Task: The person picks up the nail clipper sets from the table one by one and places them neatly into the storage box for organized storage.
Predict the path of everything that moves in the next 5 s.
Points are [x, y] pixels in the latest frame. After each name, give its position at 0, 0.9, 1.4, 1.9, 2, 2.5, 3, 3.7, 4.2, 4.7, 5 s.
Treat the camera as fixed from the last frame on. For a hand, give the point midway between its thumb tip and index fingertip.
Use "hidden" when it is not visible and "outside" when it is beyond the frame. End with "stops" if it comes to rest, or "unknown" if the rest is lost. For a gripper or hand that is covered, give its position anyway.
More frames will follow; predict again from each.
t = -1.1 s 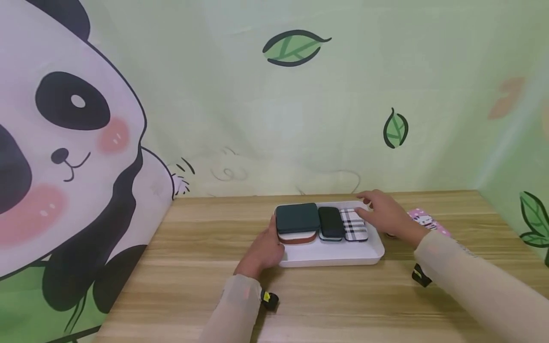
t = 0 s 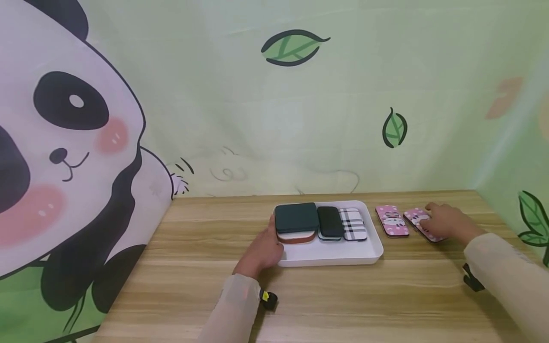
pink cartoon nail clipper case: [425, 224] [423, 224] [419, 220] [400, 206] [394, 204] [371, 206] [362, 208] [351, 214] stops
right hand: [411, 212] [406, 217] [404, 215] [384, 204] [379, 203] [359, 203] [351, 205] [342, 211] [343, 217] stops

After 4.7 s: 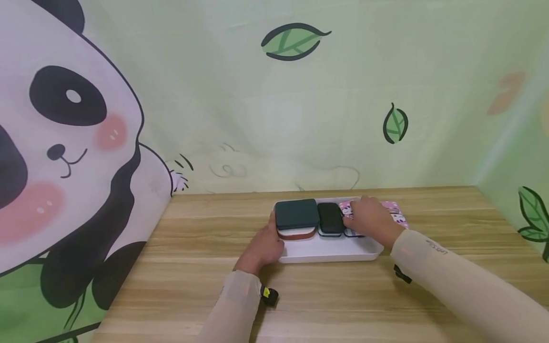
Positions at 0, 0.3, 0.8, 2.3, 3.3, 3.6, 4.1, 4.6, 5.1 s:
pink cartoon nail clipper case: [395, 213] [395, 213] [395, 213] hidden [389, 212] [389, 212] [386, 210] [374, 200] [349, 205]
right hand: [342, 213] [341, 214] [342, 220] [356, 200] [375, 218] [376, 217] [374, 210] [361, 200] [339, 206]

